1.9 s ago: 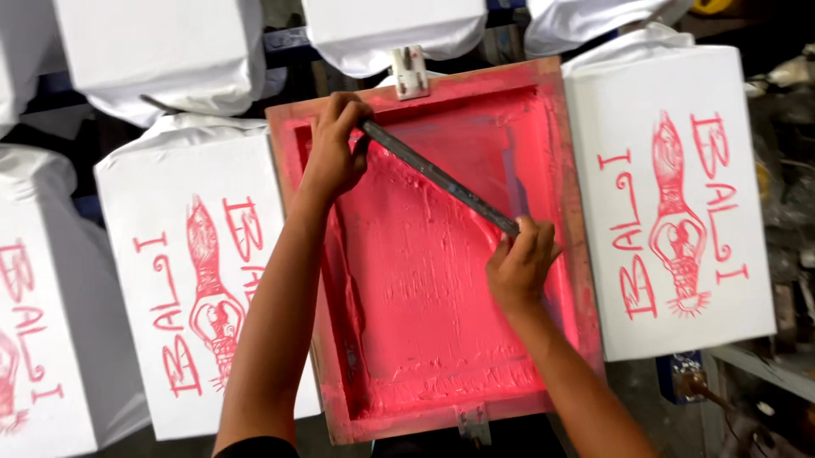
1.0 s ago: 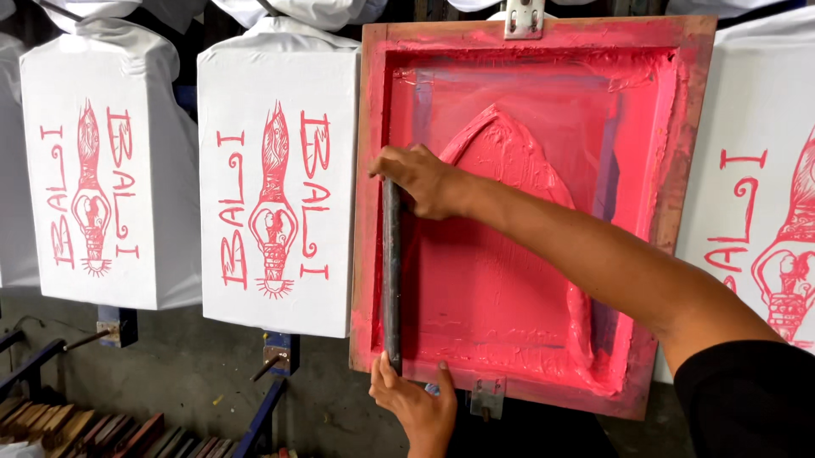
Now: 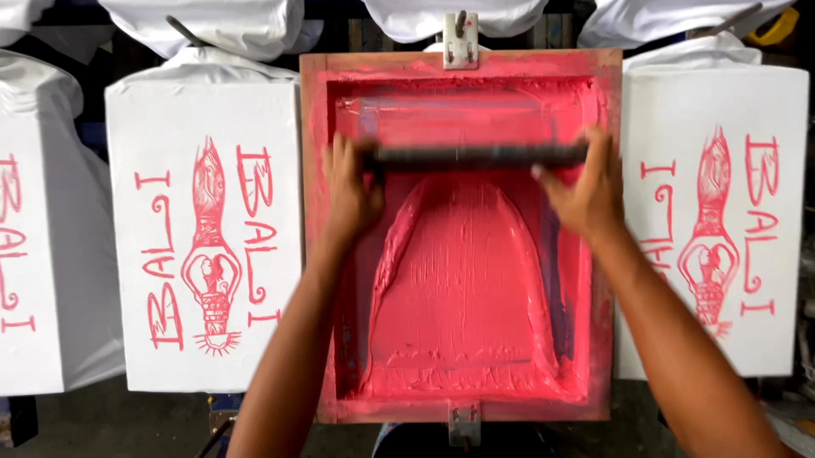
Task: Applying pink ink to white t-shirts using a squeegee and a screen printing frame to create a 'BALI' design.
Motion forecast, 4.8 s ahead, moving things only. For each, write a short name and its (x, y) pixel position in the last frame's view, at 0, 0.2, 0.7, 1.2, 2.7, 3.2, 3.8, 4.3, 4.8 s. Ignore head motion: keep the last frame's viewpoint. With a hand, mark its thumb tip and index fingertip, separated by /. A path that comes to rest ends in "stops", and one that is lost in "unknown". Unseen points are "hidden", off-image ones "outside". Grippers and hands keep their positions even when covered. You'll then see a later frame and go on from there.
wooden screen printing frame with pink ink: (461, 235) (461, 235) (461, 235) (461, 235) (461, 235) (469, 259) (468, 256) (465, 248) (466, 264)
long dark squeegee: (476, 156) (485, 292) (481, 404) (494, 348) (478, 408) outside (496, 408) (462, 173) (471, 446)
left hand: (377, 174)/(378, 148) (390, 298)/(392, 295) (388, 413)/(396, 408) (384, 353)/(390, 345) outside outside outside outside (345, 436)/(308, 396)
right hand: (534, 168)/(577, 138) (542, 297)/(581, 283) (549, 401)/(580, 403) (553, 348)/(594, 331) (559, 430)/(571, 411) outside/(500, 452) (501, 424)/(493, 404) (473, 188)/(456, 164) outside/(455, 437)

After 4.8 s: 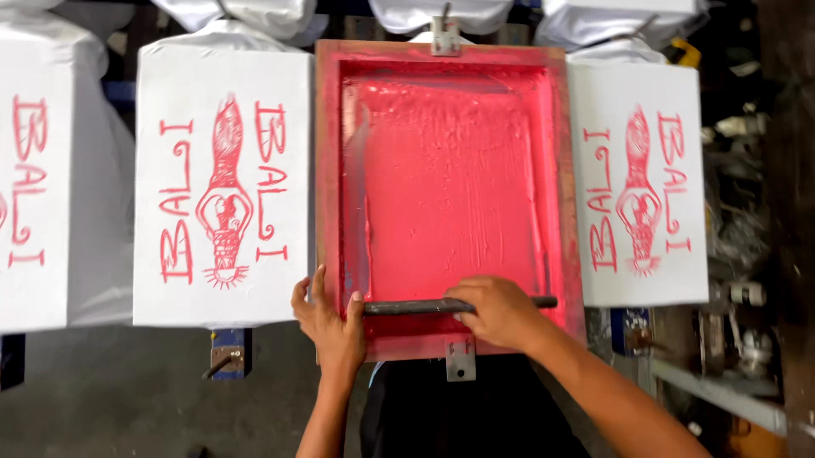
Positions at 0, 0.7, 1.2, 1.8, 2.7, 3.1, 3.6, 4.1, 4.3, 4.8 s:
wooden screen printing frame with pink ink: (448, 201) (560, 225) (657, 195) (636, 188) (629, 184) stops
long dark squeegee: (458, 305) (603, 335) (742, 292) (691, 292) (717, 174) (725, 89) (708, 277) (717, 178) (687, 70) (710, 224)
left hand: (355, 297)/(323, 269) (516, 332)/(479, 292) (713, 294)/(640, 271) (653, 292)/(602, 267) (643, 181)/(660, 162) (651, 100)/(665, 80) (643, 298)/(669, 272) (640, 184)/(662, 165) (599, 79)/(624, 45) (639, 232)/(665, 217)
right hand: (461, 314)/(445, 301) (748, 313)/(716, 347) outside (775, 278)/(759, 281) (758, 178)/(797, 151) (769, 94)/(795, 81) (766, 275)/(801, 265) (755, 178)/(795, 158) (714, 80)/(797, 45) (754, 222)/(785, 210)

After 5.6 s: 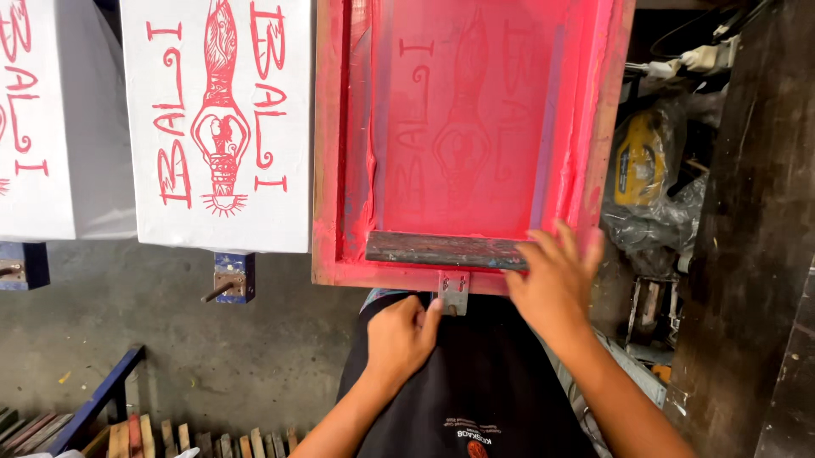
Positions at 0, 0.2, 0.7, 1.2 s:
wooden screen printing frame with pink ink: (466, 114) (465, 117) (465, 139) (468, 138)
long dark squeegee: (451, 251) (477, 244) (497, 274) (478, 143)
left hand: (438, 302)/(415, 329) (454, 299)/(450, 322) (452, 328)/(450, 355) (450, 321)/(441, 351)
right hand: (509, 271)/(518, 245) (477, 257)/(472, 240) (498, 292)/(490, 274) (478, 154)/(471, 139)

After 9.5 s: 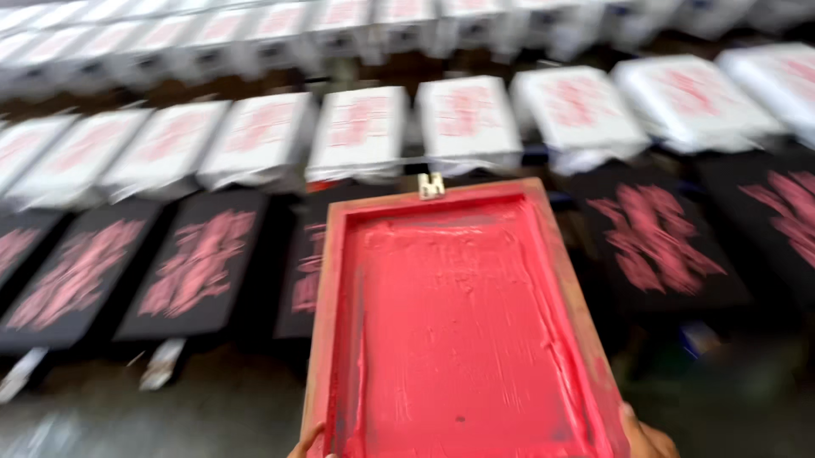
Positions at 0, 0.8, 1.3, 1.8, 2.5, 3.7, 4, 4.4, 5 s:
wooden screen printing frame with pink ink: (452, 331) (620, 352) outside outside outside outside outside outside outside
long dark squeegee: hidden (515, 427) (679, 378) outside outside outside outside outside outside
left hand: (334, 446)/(329, 411) (430, 325)/(444, 306) (611, 358)/(622, 340) (642, 303)/(639, 288) (751, 317)/(704, 301) (745, 304)/(684, 292) (777, 319)/(710, 293) outside outside
right hand: (627, 399)/(608, 422) outside unknown

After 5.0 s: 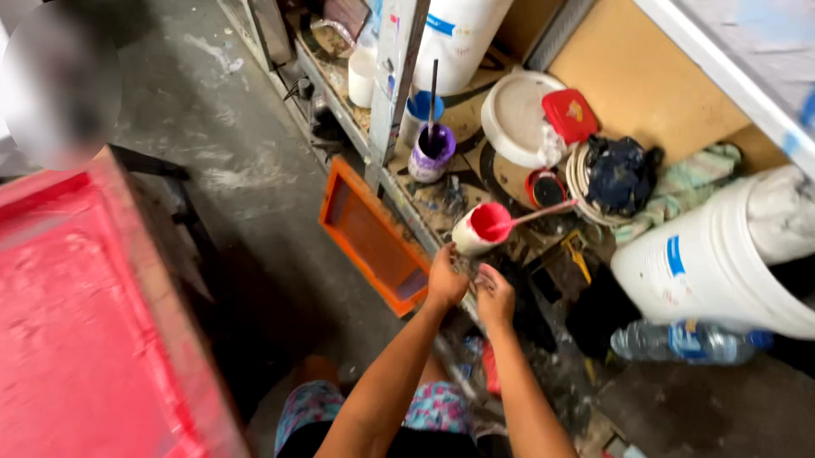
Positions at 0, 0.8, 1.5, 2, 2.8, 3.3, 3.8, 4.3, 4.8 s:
white cup of pink ink: (480, 229) (423, 302) (178, 368) (102, 357) (44, 352) (42, 350) (46, 356) outside outside
ink-stained stirring stick: (537, 214) (507, 299) (235, 385) (233, 340) (169, 351) (153, 342) (121, 363) (95, 417) (151, 409)
left hand: (466, 266)/(454, 244) (446, 320)/(390, 287) (258, 345)/(163, 331) (184, 350)/(99, 321) (149, 346)/(43, 315) (151, 358)/(46, 313) (156, 348)/(46, 317) (121, 333)/outside (81, 328)/outside
right hand: (477, 281)/(481, 264) (522, 291)/(521, 319) (238, 365)/(293, 388) (233, 315)/(238, 330) (182, 317)/(178, 343) (163, 308)/(170, 332) (127, 327)/(135, 358) (130, 367)/(122, 395) (179, 373)/(168, 390)

